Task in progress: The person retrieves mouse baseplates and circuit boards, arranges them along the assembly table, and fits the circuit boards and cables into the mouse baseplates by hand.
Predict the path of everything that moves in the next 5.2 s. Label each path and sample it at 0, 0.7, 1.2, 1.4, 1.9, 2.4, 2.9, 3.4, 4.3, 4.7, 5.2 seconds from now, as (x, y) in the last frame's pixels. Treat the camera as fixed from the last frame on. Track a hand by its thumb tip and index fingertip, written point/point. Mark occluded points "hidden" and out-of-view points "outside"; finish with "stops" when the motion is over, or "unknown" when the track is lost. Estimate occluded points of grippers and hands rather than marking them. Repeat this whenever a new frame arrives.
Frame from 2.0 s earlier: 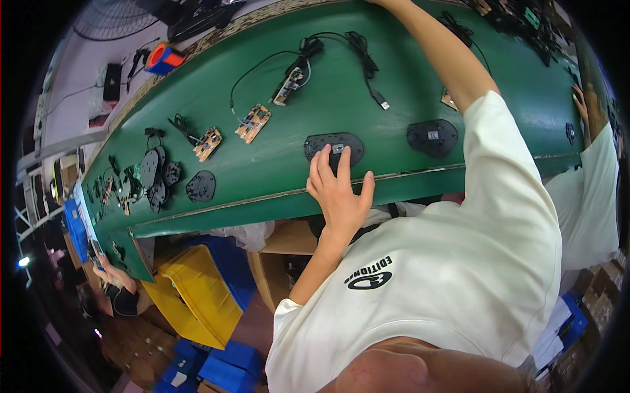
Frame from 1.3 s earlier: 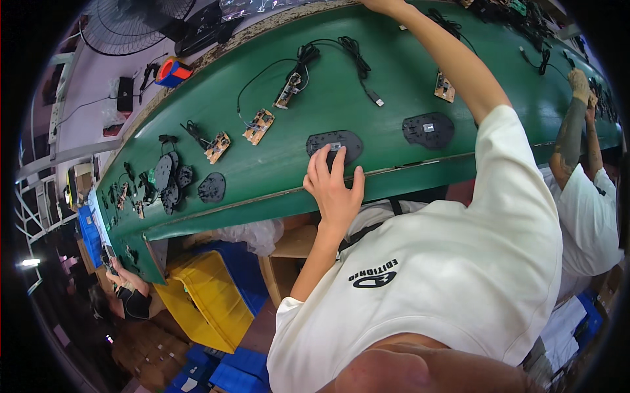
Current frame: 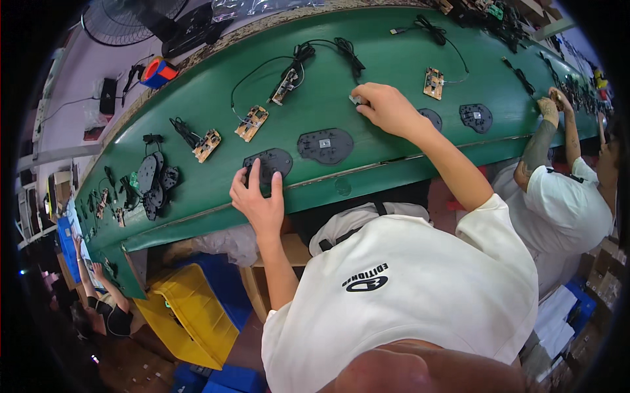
black mouse baseplate: (268, 164) (260, 171) (258, 173) (267, 167) stops
black mouse baseplate: hidden hidden hidden hidden (195, 195) (202, 189) (204, 184) (206, 189) (212, 194) (208, 195) (215, 184)
small clear sensor lens: (354, 99) (269, 166) stops
small clear sensor lens: hidden (346, 103) (346, 103) (346, 103) (346, 103) (344, 102) (342, 101) (277, 144) hidden hidden (217, 182)
left hand: (276, 174)/(253, 160) (281, 172)/(258, 155) (279, 171)/(255, 153) (209, 174)/(185, 165) (195, 212)/(195, 194) (210, 200)/(202, 184) (211, 193)/(207, 181) (230, 189)/(200, 184) (238, 189)/(210, 183) (237, 189)/(209, 191) (162, 166)/(145, 176)
right hand: (359, 104)/(356, 94) (279, 167)/(273, 159) (280, 162)/(278, 154) (285, 161)/(287, 151) (386, 70)/(391, 68) (350, 107)/(347, 100) (349, 103)/(350, 101) (288, 139)/(288, 134) (216, 183)/(217, 178) (222, 184)/(218, 179) (224, 181)/(226, 169)

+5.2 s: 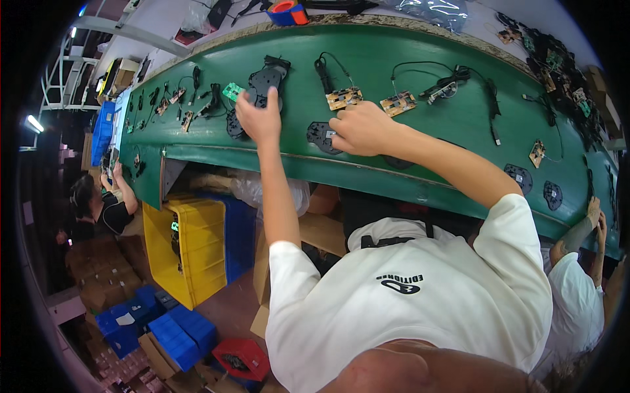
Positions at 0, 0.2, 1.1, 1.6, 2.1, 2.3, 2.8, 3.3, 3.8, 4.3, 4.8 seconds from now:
black mouse baseplate: (260, 99) (279, 68) (291, 115) (288, 120) (284, 125) (287, 125) (281, 142) (278, 140) (291, 133) stops
black mouse baseplate: hidden hidden hidden hidden hidden hidden hidden hidden hidden (256, 103) (241, 126)
pile of black mouse baseplates: (259, 93) (259, 93) (259, 93) (259, 93) (259, 93) (259, 93) (259, 93) (259, 93) (273, 73) (275, 68) (275, 68)
small clear sensor lens: hidden hidden hidden hidden hidden (381, 112) (348, 118) (318, 124) (290, 131) stops
left hand: (276, 91)/(248, 91) (265, 85)/(253, 75) (282, 140)/(273, 132) unknown
right hand: (340, 138)/(346, 129) (394, 146)/(404, 143) (467, 36)/(468, 32) (460, 30)/(459, 27) (447, 54)/(447, 53) (386, 114)/(386, 109) (292, 133)/(293, 128) (294, 132)/(297, 125) (296, 97)/(297, 74) (275, 99)/(272, 95) (367, 96)/(358, 81)

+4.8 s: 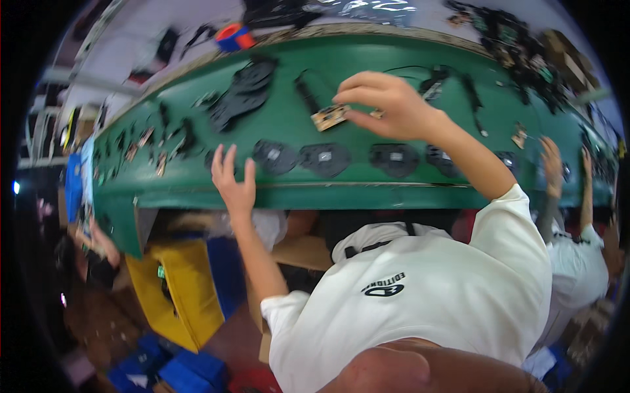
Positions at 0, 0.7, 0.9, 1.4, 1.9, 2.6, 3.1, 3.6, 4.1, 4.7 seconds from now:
black mouse baseplate: (219, 160) (221, 163) (218, 168) (222, 161) (229, 152) (226, 157) (232, 147) stops
black mouse baseplate: hidden hidden hidden hidden hidden hidden hidden (221, 127) (184, 168) (194, 172)
small clear sensor lens: hidden hidden hidden hidden (382, 30) hidden hidden hidden hidden (229, 147)
left hand: (250, 161)/(232, 146) (268, 175)/(241, 158) (230, 170)/(210, 161) (232, 159)/(212, 158) (239, 156)/(219, 148) (243, 156)/(222, 147) (251, 129)/(232, 114) (217, 128)/(210, 116) (193, 167)/(185, 164) (199, 164)/(190, 162)
right hand: (354, 110)/(342, 95) (426, 28)/(424, 22) (430, 27)/(430, 24) (439, 44)/(442, 42) (394, 34)/(392, 30) (236, 148)/(234, 144) (329, 166)/(327, 153) (423, 177)/(424, 171) (404, 154)/(405, 148) (405, 21)/(408, 16)

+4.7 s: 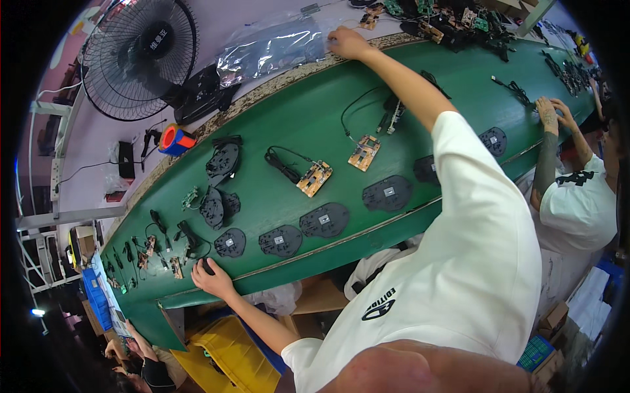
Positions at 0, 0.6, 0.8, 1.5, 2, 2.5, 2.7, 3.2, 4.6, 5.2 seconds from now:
black mouse baseplate: hidden hidden hidden hidden hidden hidden hidden (223, 192) (190, 271) (190, 274)
small clear sensor lens: hidden hidden hidden (296, 78) (247, 172) (222, 241) (216, 260) stops
right hand: (329, 44)/(331, 37) (329, 46)/(325, 41) (333, 45)/(332, 40) (298, 78)/(291, 72) (207, 264)/(205, 261) (210, 255)/(208, 251) (218, 258)/(213, 249) (323, 186)/(319, 171) (199, 211)/(199, 204) (192, 267)/(190, 264)

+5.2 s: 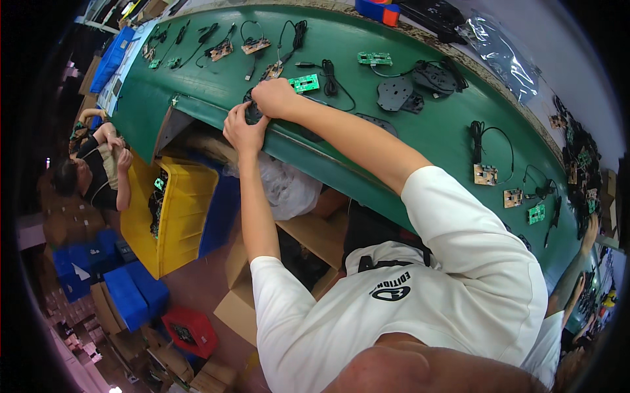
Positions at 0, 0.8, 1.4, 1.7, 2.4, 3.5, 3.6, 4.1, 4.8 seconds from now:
black mouse baseplate: (254, 108) (277, 111) stops
black mouse baseplate: hidden (401, 99) (414, 91) (429, 107) (223, 103) (230, 99) stops
left hand: (269, 114)/(248, 103) (385, 108)/(371, 79) (369, 77)/(363, 70) (405, 111)/(403, 102) (210, 93)/(213, 86) (214, 108)/(212, 110) (213, 106)/(211, 108) (220, 100)/(219, 103) (243, 98)/(239, 95)
right hand: (261, 104)/(262, 100) (474, 275)/(475, 273) (491, 271)/(491, 270) (488, 264)/(489, 262) (491, 233)/(491, 232) (518, 91)/(521, 91) (520, 94)/(523, 95) (522, 108)/(528, 106) (533, 125)/(533, 110)

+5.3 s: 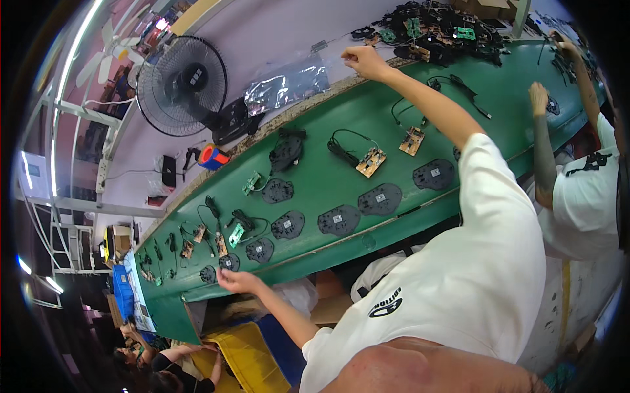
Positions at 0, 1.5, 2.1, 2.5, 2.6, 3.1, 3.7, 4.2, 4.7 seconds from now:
black mouse baseplate: (208, 274) (207, 264) (208, 261) stops
tan circuit board with cable: (371, 162) (371, 162) (371, 162) (371, 162) (371, 162) (384, 148) (350, 132) stops
tan circuit board with cable: (411, 140) (411, 140) (411, 140) (411, 140) (411, 140) (411, 140) (411, 140) (422, 130) (463, 96)
green circuit board with cable: (451, 115) (451, 115) (451, 115) (451, 115) (451, 115) (453, 114) (427, 79) (417, 88) (409, 97)
left hand: (221, 265)/(217, 263) (208, 264)/(206, 261) (206, 266)/(204, 263) (201, 265)/(194, 261) (203, 251)/(195, 245) (391, 155)/(389, 137) (371, 142)/(361, 122) (427, 131)/(430, 119) (393, 89)/(387, 95)
right hand: (352, 61)/(350, 57) (363, 229)/(360, 225) (368, 229)/(365, 227) (421, 174)/(422, 169) (461, 119)/(465, 108) (462, 73)/(465, 67) outside unknown

